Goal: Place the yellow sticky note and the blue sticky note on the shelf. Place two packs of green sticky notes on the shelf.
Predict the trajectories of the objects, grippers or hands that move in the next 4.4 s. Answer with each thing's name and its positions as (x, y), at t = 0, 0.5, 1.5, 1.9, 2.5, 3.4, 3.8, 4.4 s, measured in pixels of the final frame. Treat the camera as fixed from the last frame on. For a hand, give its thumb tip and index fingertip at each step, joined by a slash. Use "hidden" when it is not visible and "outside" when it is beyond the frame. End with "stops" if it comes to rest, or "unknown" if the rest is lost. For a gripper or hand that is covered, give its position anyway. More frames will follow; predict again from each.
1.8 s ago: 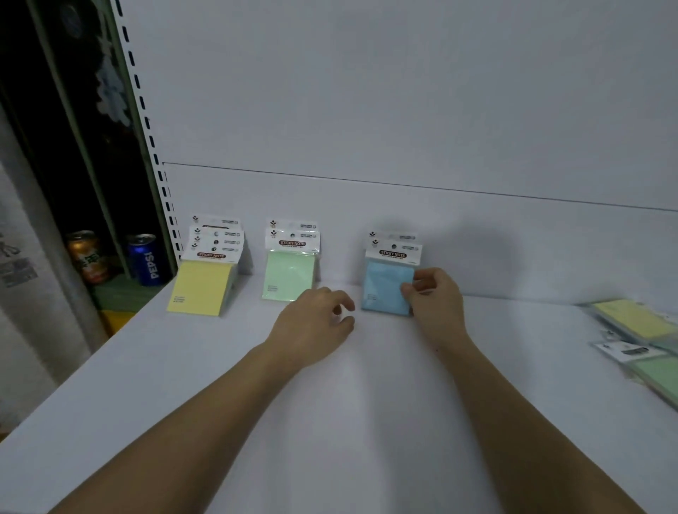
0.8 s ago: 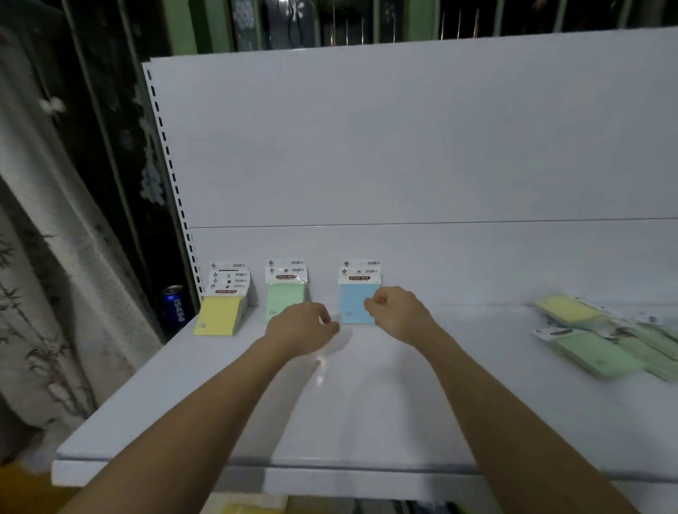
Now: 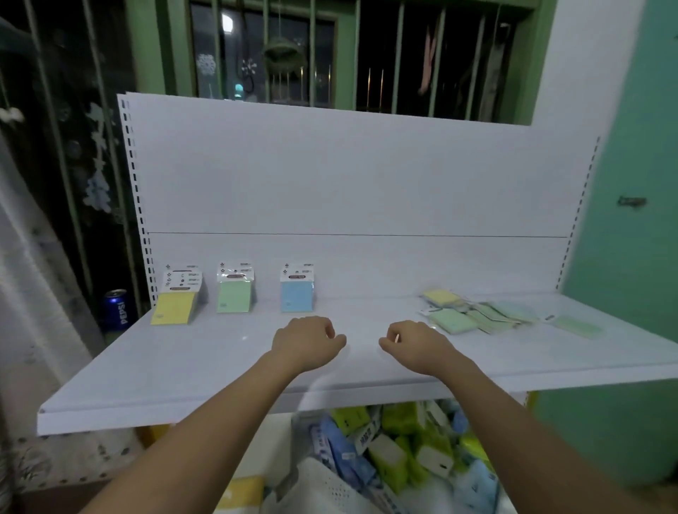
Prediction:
green sticky note pack: (450, 320) (450, 320) (445, 321) (451, 310) (453, 303) (399, 314) (317, 343) (199, 339)
green sticky note pack: (504, 311) (504, 311) (498, 314) (505, 312) (512, 309) (464, 314) (386, 328) (290, 321)
left hand: (342, 333)/(333, 337) (461, 332)/(451, 337) (452, 319)/(431, 317) (462, 318)/(451, 314) (461, 313)/(452, 297) (404, 329)/(393, 307) (314, 359)/(307, 335) (181, 355)/(178, 329)
right hand: (383, 339)/(393, 349) (493, 337)/(498, 348) (529, 309)/(531, 319) (524, 310)/(528, 312) (534, 312)/(535, 302) (490, 316)/(496, 311) (411, 329)/(412, 325) (301, 324)/(302, 306)

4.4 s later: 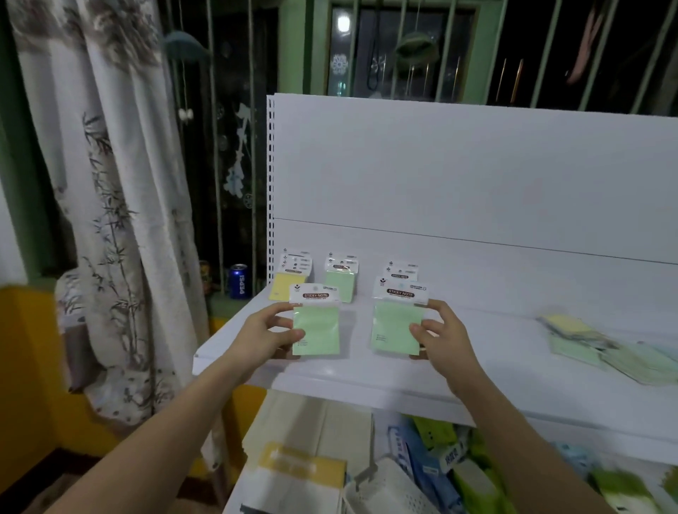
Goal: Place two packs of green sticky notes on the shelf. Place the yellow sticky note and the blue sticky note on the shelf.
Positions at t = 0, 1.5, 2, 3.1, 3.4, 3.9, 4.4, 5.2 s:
green sticky note pack: (316, 321) (333, 282) hidden hidden hidden hidden hidden hidden
green sticky note pack: (398, 319) (351, 288) (342, 292) (337, 289) stops
blue sticky note pack: outside outside outside outside outside outside outside (664, 354)
left hand: (303, 333)/(302, 309) (322, 276)/(322, 268) (320, 266)/(322, 266) (381, 325)/(372, 328) (460, 340)/(447, 342) (677, 381)/(654, 381) (623, 342)/(618, 345) (569, 320)/(553, 313)
right hand: (413, 325)/(416, 307) (361, 288)/(363, 283) (351, 291)/(364, 287) (420, 337)/(430, 349) (496, 357)/(502, 372) outside outside (677, 347)/outside

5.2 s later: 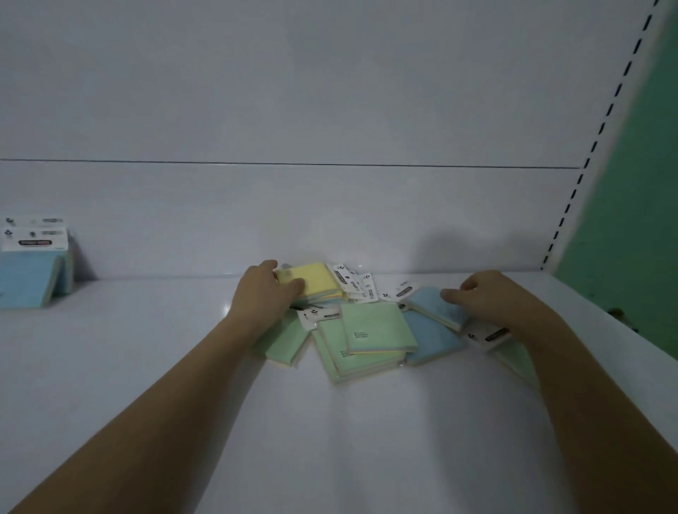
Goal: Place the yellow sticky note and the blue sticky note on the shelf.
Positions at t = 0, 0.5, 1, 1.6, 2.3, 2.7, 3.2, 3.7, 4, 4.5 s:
yellow sticky note pack: (311, 281) (312, 273) (312, 238) (309, 235) (8, 264) outside outside outside outside outside
blue sticky note pack: (432, 304) (427, 277) (421, 245) (409, 239) (213, 261) outside outside outside outside (14, 278)
left hand: (299, 278)/(286, 268) (302, 282)/(294, 257) (296, 250)/(299, 245) (295, 260)/(291, 242) outside outside outside outside outside outside
right hand: (442, 293)/(466, 301) (435, 281)/(447, 261) (436, 258)/(438, 251) (426, 261)/(432, 245) (255, 291)/(257, 260) outside outside outside/(10, 263) (3, 293)/(11, 281) (10, 292)/(37, 281)

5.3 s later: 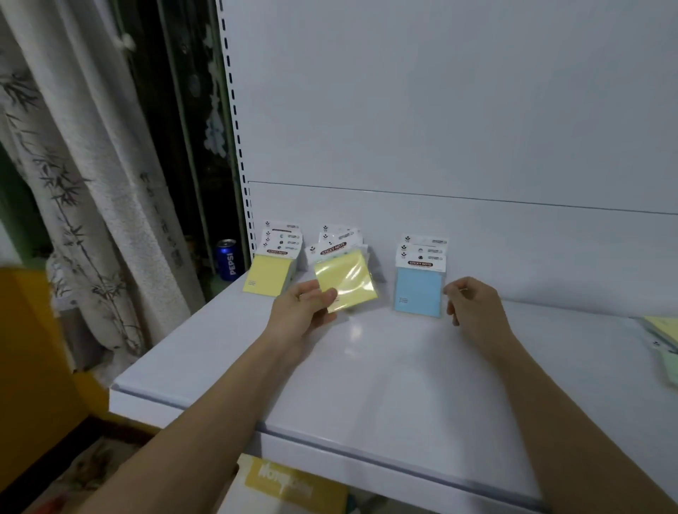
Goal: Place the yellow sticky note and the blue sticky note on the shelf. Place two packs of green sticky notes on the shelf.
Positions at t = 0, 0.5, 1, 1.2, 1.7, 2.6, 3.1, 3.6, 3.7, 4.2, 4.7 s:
yellow sticky note pack: (343, 276) (261, 271) (268, 277) (267, 277) (261, 276) stops
left hand: (336, 295)/(327, 286) (243, 283)/(236, 274) (249, 287)/(241, 274) (251, 282)/(244, 261) (318, 310)/(321, 299) outside outside outside outside outside outside
right hand: (452, 290)/(446, 298) (407, 283)/(406, 294) (337, 309)/(336, 317) (336, 315)/(335, 323) (373, 315)/(380, 329) outside outside outside outside outside outside

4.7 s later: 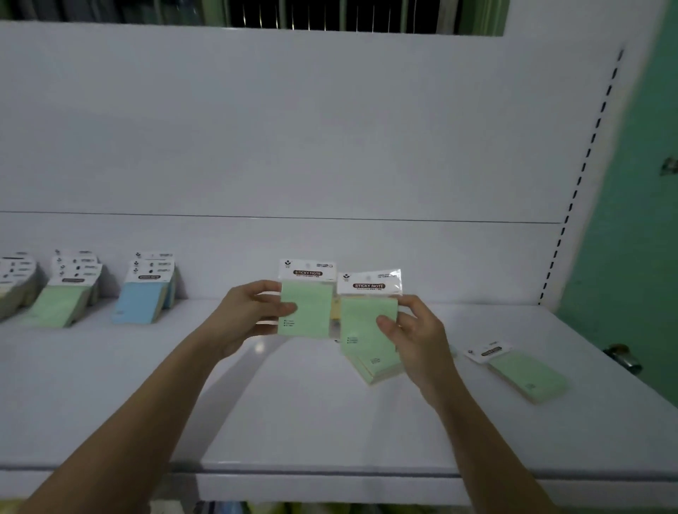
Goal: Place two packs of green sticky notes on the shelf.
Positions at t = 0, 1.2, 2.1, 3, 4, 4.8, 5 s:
green sticky note pack: (306, 301) outside (28, 301) (6, 308) hidden hidden hidden
green sticky note pack: (369, 317) (117, 334) (111, 285) (67, 305) (57, 311) stops
left hand: (292, 311)/(293, 297) outside (6, 310)/(5, 292) outside outside (50, 350)/(66, 354) (124, 368)/(139, 367)
right hand: (380, 319)/(385, 308) (116, 346)/(115, 323) (106, 289)/(98, 276) (51, 303)/(64, 294) (38, 301)/(39, 314) (85, 353)/(112, 377) (155, 383)/(164, 416)

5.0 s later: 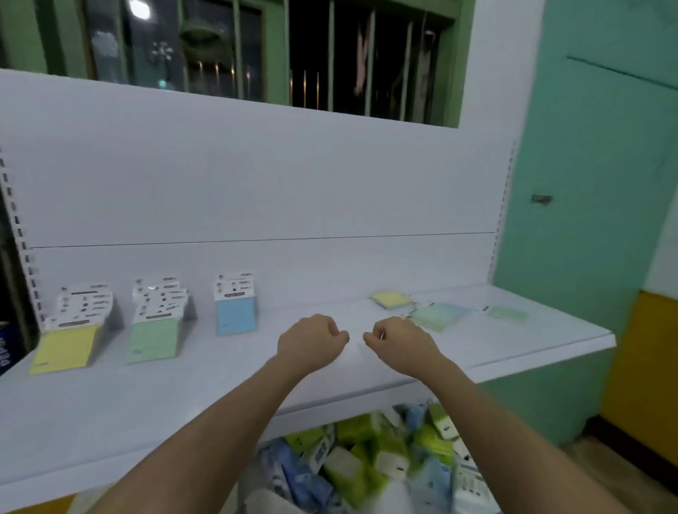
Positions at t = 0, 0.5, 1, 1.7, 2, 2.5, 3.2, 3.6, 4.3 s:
green sticky note pack: (432, 316) (432, 316) (436, 316) (402, 293) (390, 290) (384, 289) (390, 288) (378, 274) (289, 337)
green sticky note pack: hidden hidden hidden (429, 323) (426, 326) (424, 315) (424, 282) (430, 268) (368, 316)
left hand: (344, 329)/(336, 334) (442, 331)/(433, 335) (431, 307)/(415, 313) (401, 292)/(394, 285) (394, 289)/(379, 284) (385, 286)/(377, 279) (388, 288)/(384, 279) (378, 273)/(371, 263) (282, 349)/(266, 330)
right hand: (368, 334)/(383, 349) (494, 337)/(499, 354) (469, 305)/(470, 313) (426, 296)/(428, 299) (424, 316)/(434, 313) (422, 308)/(428, 299) (436, 283)/(434, 278) (442, 271)/(441, 263) (387, 319)/(388, 306)

